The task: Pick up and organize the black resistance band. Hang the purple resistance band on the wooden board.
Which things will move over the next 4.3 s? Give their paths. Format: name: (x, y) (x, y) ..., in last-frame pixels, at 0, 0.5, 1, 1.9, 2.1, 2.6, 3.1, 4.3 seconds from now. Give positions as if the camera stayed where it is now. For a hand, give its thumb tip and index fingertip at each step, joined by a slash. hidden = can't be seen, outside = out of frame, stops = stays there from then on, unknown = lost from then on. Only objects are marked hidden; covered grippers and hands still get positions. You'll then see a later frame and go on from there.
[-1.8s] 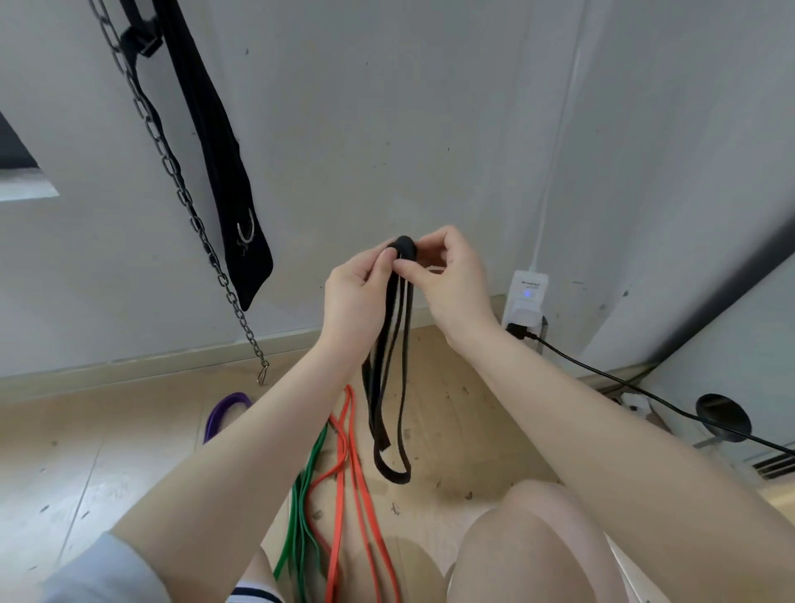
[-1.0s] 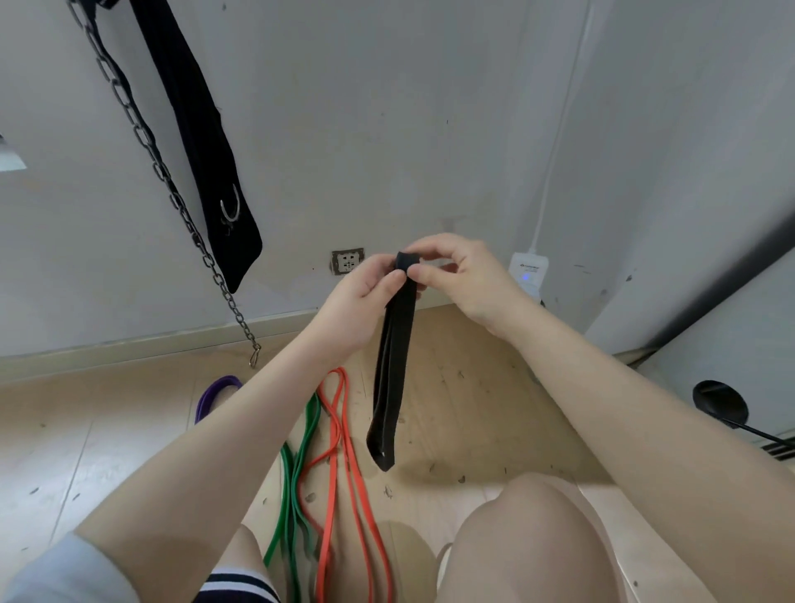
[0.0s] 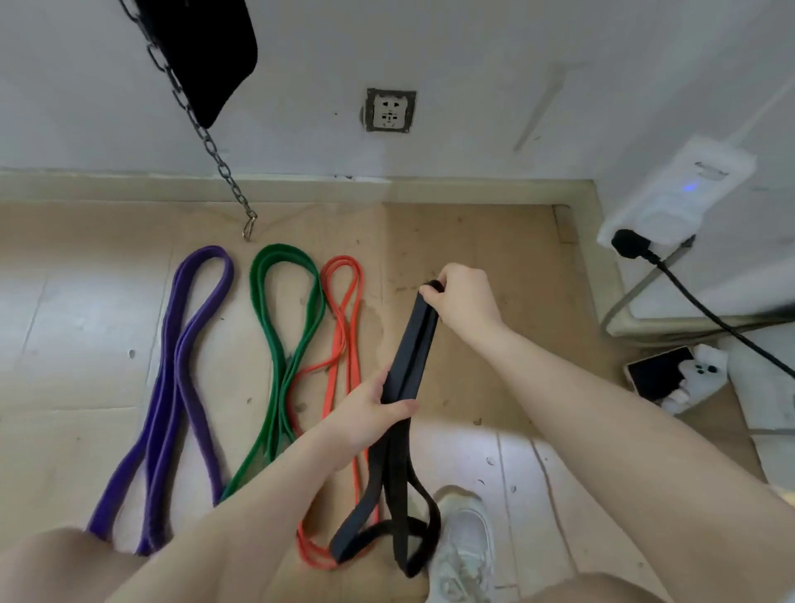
black resistance band: (397, 433) (412, 372) (414, 355) (414, 362) stops
purple resistance band: (168, 398) (168, 398) (168, 398) (192, 397) (186, 381) hidden hidden hidden
left hand: (419, 400)/(415, 374) (391, 344)/(384, 331) (375, 345)/(369, 310) (184, 308)/(169, 302) (200, 301)/(197, 289) unknown
right hand: (426, 284)/(439, 296) (398, 268)/(404, 276) (387, 251)/(402, 249) (205, 291)/(211, 276) (201, 287)/(201, 274) unknown

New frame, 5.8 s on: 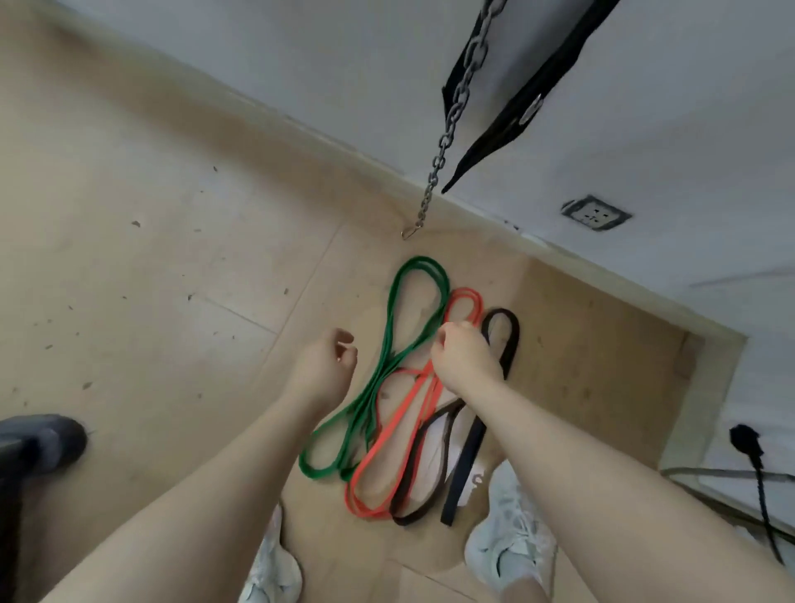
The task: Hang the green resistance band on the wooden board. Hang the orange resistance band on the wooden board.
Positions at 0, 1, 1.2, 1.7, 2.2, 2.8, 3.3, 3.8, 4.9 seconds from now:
green resistance band: (376, 379) (387, 379) (462, 397) (701, 108) outside (691, 38) outside stops
orange resistance band: (410, 404) (410, 404) (410, 404) (410, 404) (410, 404) (410, 404) (410, 404) (410, 404) (456, 394)
left hand: (348, 347)/(349, 338) (397, 314)/(392, 303) (430, 280)/(426, 264) unknown
right hand: (441, 338)/(440, 338) (444, 333)/(466, 321) (502, 340)/(545, 318) unknown

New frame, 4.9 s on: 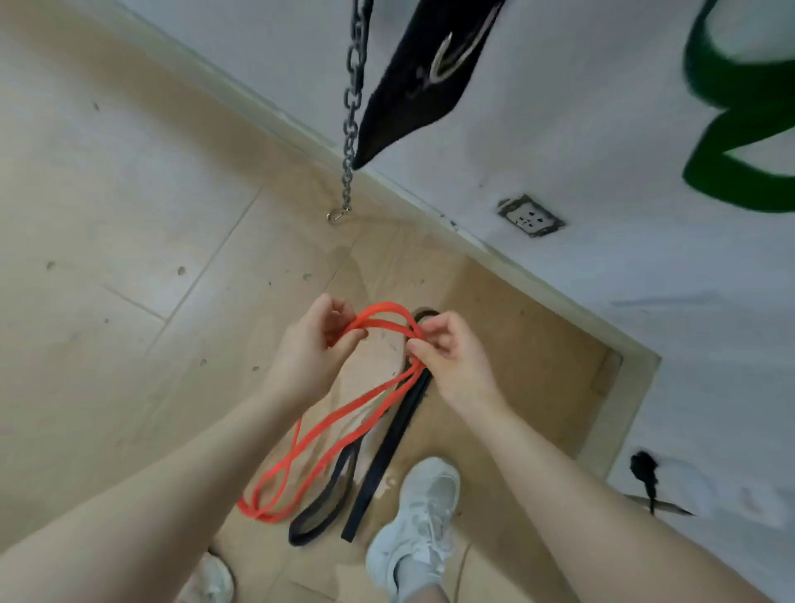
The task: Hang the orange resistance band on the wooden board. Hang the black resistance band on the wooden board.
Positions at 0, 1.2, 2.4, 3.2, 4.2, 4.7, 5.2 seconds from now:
black resistance band: (396, 429) (396, 429) (396, 429) (396, 429) (460, 420) hidden hidden

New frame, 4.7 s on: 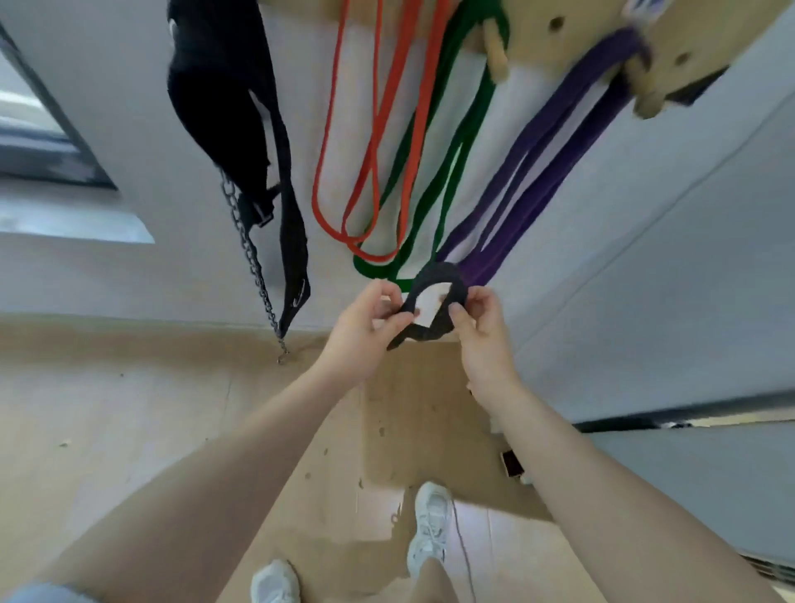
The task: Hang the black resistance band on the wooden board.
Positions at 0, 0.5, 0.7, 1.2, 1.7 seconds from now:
black resistance band: (440, 321) (623, 191) (660, 59) outside outside
left hand: (411, 310)/(406, 307) (654, 43)/outside outside outside (561, 7)/(531, 4)
right hand: (451, 302)/(454, 295) (714, 12)/outside outside outside (571, 23)/(588, 35)

